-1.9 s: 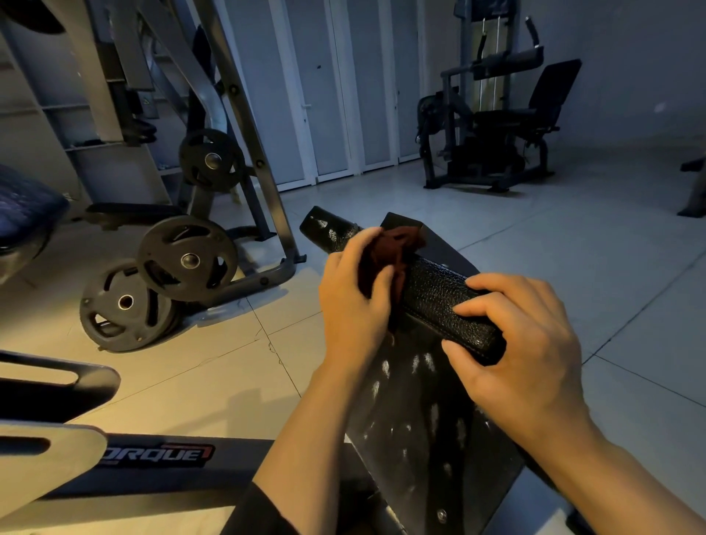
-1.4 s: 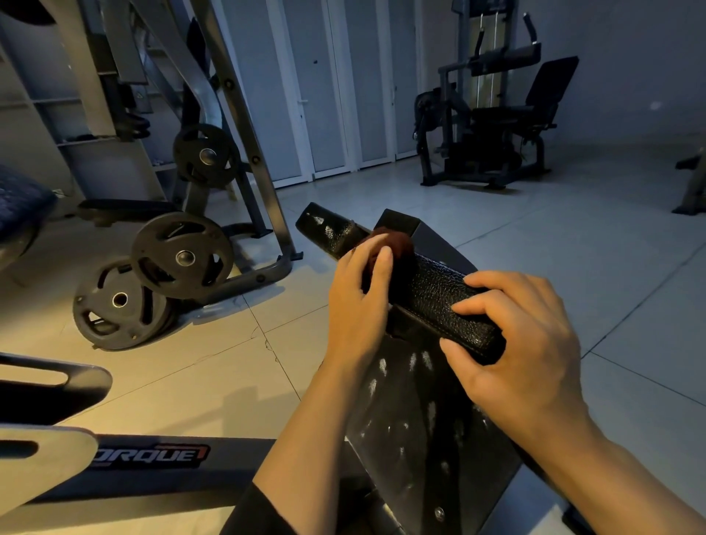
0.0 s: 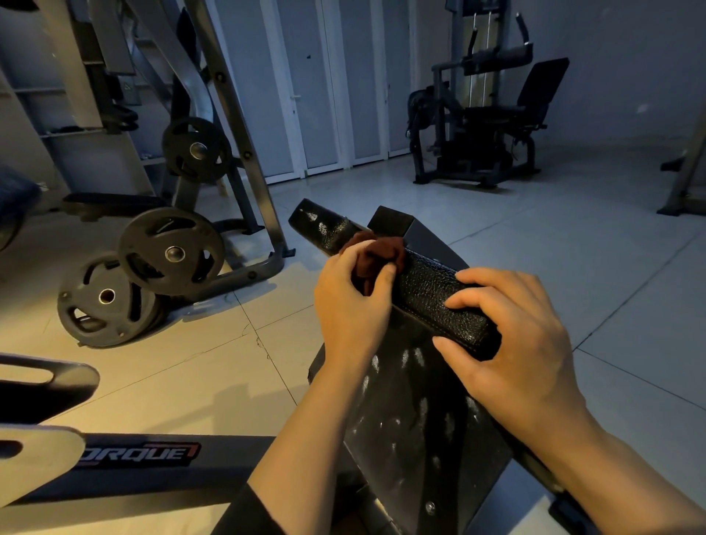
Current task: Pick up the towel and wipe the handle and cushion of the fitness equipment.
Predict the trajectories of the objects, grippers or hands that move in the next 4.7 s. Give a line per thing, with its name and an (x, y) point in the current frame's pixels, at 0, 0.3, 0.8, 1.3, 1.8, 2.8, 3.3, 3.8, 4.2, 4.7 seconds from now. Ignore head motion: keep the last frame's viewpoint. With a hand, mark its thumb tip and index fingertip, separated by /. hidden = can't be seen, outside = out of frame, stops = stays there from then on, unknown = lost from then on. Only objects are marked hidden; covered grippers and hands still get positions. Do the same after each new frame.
dark red towel: (375, 254) (389, 261) (495, 312) (478, 301) (562, 377) (550, 374) (532, 347) (521, 367) (528, 339) (568, 386)
left hand: (389, 264)/(385, 241) (407, 275)/(400, 251) (503, 342)/(500, 294) (465, 326)/(466, 284) (571, 415)/(552, 341) (511, 415)/(482, 341) (511, 426)/(478, 338) (515, 431)/(477, 339) (523, 428)/(477, 340) (523, 436)/(480, 343)
right hand: (436, 342)/(449, 303) (460, 363)/(482, 289) (486, 422)/(520, 294) (493, 422)/(525, 291) (595, 411)/(560, 349) (563, 397)/(554, 345) (540, 382)/(532, 334) (523, 394)/(514, 347) (496, 360)/(528, 295) (563, 380)/(574, 349)

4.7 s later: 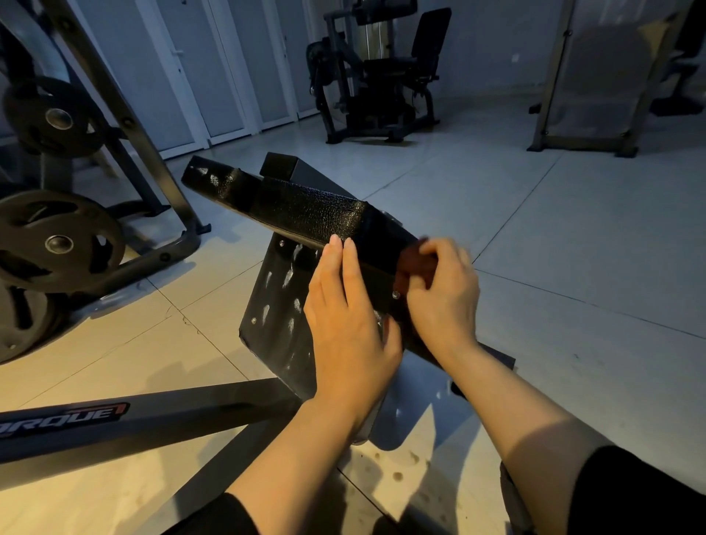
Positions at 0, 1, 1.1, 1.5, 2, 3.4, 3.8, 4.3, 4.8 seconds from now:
dark red towel: (415, 267) (410, 268) (420, 310) (418, 275) (383, 227) (344, 227) (308, 202) (286, 207) (265, 193)
left hand: (389, 309)/(344, 243) (385, 314)/(345, 244) (386, 314)/(344, 244) (384, 316)/(343, 245) (386, 309)/(343, 244) (354, 250)/(336, 206) (325, 229)/(312, 191) (290, 216)/(287, 193) (274, 199)/(276, 181)
right hand: (412, 264)/(416, 239) (415, 284)/(411, 264) (425, 288)/(426, 271) (420, 272)/(426, 251) (373, 239)/(377, 213) (382, 252)/(377, 212) (367, 249)/(361, 205) (363, 245)/(351, 208) (364, 247)/(353, 207)

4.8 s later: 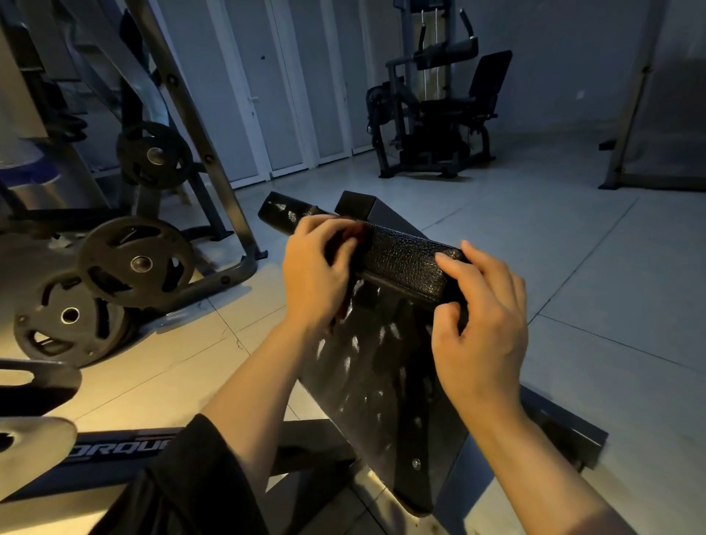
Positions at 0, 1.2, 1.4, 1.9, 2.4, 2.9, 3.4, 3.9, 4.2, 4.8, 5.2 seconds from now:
dark red towel: (349, 234) (401, 371) (398, 332) (415, 335) (395, 309) (372, 295) (370, 301) (357, 295) (387, 319) (353, 281) (355, 283)
left hand: (358, 240)/(360, 221) (398, 353)/(384, 339) (399, 338)/(385, 328) (414, 340)/(415, 331) (402, 322)/(395, 307) (381, 307)/(370, 292) (381, 306)/(365, 290) (372, 304)/(349, 291) (385, 318)/(367, 302) (378, 300)/(360, 285) (379, 300)/(360, 289)
right hand: (459, 299)/(447, 254) (455, 371)/(462, 325) (443, 344)/(447, 296) (433, 349)/(452, 299) (443, 346)/(456, 298) (424, 335)/(422, 279) (423, 340)/(422, 278) stops

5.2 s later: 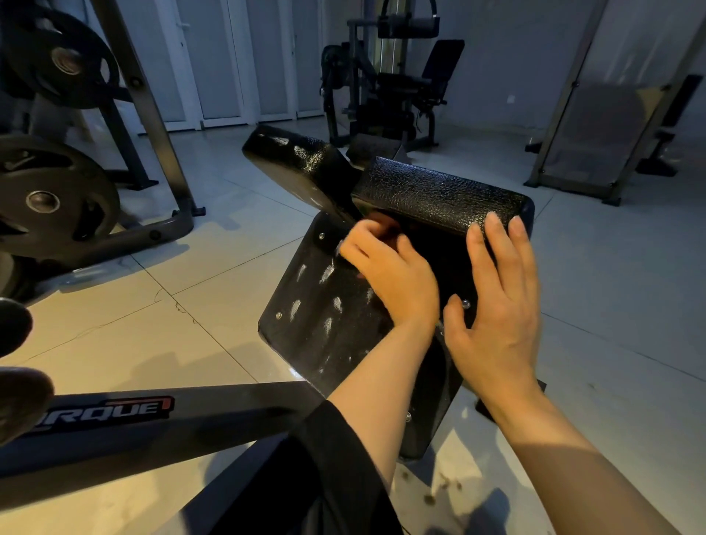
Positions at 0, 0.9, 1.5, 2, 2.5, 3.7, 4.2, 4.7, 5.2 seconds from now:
dark red towel: (384, 229) (403, 267) (430, 287) (401, 256) (403, 243) (460, 287) (455, 295) (411, 285) (415, 271)
left hand: (407, 250)/(391, 236) (395, 256)/(380, 240) (422, 269)/(411, 249) (385, 245)/(373, 227) (410, 248)/(395, 234) (480, 295)/(460, 273) (462, 296)/(441, 272) (366, 266)/(377, 261) (368, 235)/(379, 227)
right hand: (459, 292)/(480, 225) (462, 291)/(483, 225) (461, 291)/(482, 225) (460, 293)/(482, 225) (484, 310)/(507, 230) (501, 344)/(515, 267) (472, 340)/(485, 281) (403, 322)/(394, 288) (418, 322)/(407, 281)

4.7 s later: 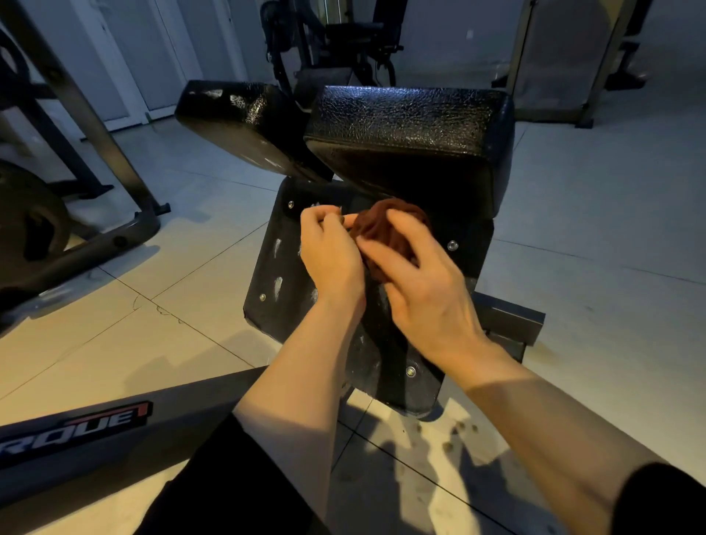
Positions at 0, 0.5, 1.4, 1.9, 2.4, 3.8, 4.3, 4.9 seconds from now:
dark red towel: (388, 229) (393, 219) (352, 202) (355, 201) (379, 232) (355, 198) (382, 211) (422, 237)
left hand: (336, 219)/(347, 210) (333, 186)/(344, 174) (318, 184)/(350, 183) (322, 183)/(348, 183) (344, 181)/(358, 181) (325, 190)/(356, 190) (353, 182)/(374, 184) (385, 187)/(396, 184)
right hand: (387, 272)/(370, 236) (406, 272)/(386, 231) (366, 259)/(339, 224) (381, 257)/(358, 219) (400, 262)/(374, 219) (370, 266)/(339, 220) (399, 269)/(373, 211) (442, 282)/(427, 221)

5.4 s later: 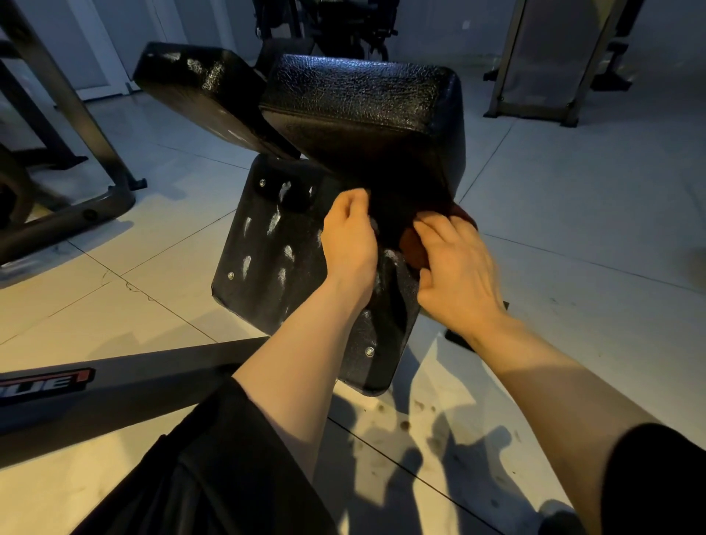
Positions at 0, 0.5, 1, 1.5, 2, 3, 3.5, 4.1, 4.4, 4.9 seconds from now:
dark red towel: (421, 240) (370, 237) (328, 206) (338, 192) (340, 204) (429, 220) (388, 256) (375, 321) (389, 339) (402, 317)
left hand: (360, 195)/(378, 193) (361, 268)/(358, 236) (313, 210)/(299, 195) (349, 186)/(328, 175) (342, 202)/(334, 184) (431, 208)/(418, 198) (368, 247)/(363, 215) (357, 317)/(360, 288) (378, 320)/(374, 310) (367, 314)/(360, 295)
right hand: (422, 274)/(415, 217) (366, 289)/(341, 244) (397, 245)/(433, 177) (387, 230)/(455, 161) (386, 225)/(452, 163) (434, 262)/(451, 194) (383, 290)/(398, 210) (400, 321)/(391, 300) (387, 344)/(376, 288) (404, 290)/(390, 274)

